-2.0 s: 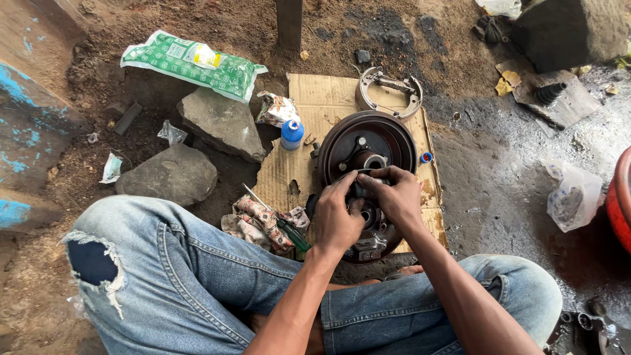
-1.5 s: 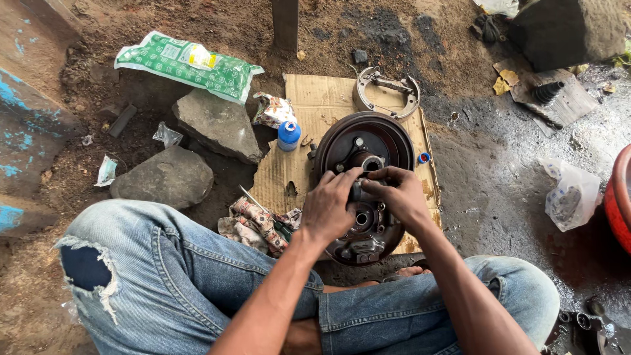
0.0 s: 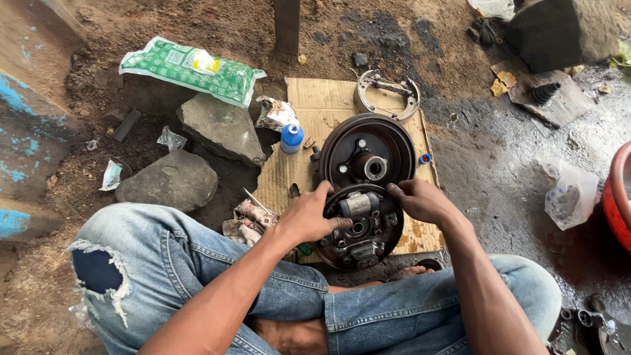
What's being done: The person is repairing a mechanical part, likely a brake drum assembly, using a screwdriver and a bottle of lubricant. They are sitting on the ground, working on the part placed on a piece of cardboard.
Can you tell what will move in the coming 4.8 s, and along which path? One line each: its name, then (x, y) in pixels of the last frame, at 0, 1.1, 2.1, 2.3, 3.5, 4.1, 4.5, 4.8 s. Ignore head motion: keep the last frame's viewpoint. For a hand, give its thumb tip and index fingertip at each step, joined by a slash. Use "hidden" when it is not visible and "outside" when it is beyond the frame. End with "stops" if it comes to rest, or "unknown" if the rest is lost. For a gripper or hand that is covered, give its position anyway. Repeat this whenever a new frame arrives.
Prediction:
brake backing plate with wheel cylinder: (359, 227) (283, 162) (262, 172) (264, 175) (273, 180) (267, 168) (303, 188) (332, 203)
dark brake drum with hub: (368, 158) (368, 158) (367, 167) (370, 170) (305, 73) (321, 79) stops
steel axle shaft: hidden (338, 216) (338, 216) (338, 216) (338, 216) (333, 192) (378, 184) (376, 192)
left hand: (352, 227)/(331, 194) (278, 176)/(258, 142) (254, 146)/(243, 152) (260, 150)/(247, 157) (281, 161)/(263, 158) (261, 140)/(251, 149) (290, 158)/(281, 162) (322, 171)/(315, 178)
right hand: (389, 186)/(394, 193) (328, 130)/(327, 131) (395, 150)/(404, 159) (396, 154)/(403, 168) (332, 95)/(330, 106) (322, 185)/(334, 185) (376, 180)/(382, 176) (383, 189)/(388, 194)

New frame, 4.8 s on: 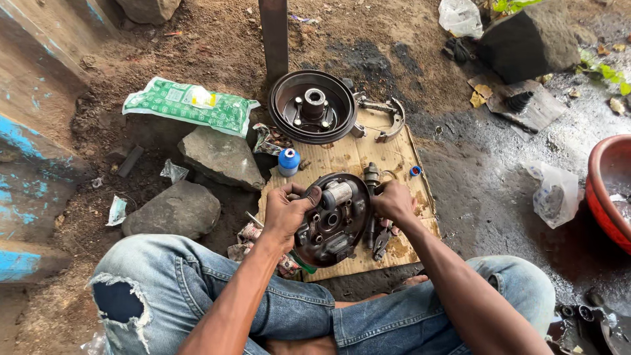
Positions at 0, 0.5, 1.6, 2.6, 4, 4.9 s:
brake backing plate with wheel cylinder: (330, 220) (320, 217) stops
steel axle shaft: (371, 204) (382, 203) (387, 209) stops
left hand: (319, 190)/(312, 197) (302, 184)/(300, 194) (299, 183)/(291, 194) (302, 183)/(292, 194) (298, 183)/(290, 194) (296, 183)/(288, 194)
right hand: (377, 201)/(382, 205) (381, 203)/(370, 200) (374, 204)/(373, 204) (371, 210)/(360, 208) (391, 198)/(395, 198) (389, 220)/(389, 221)

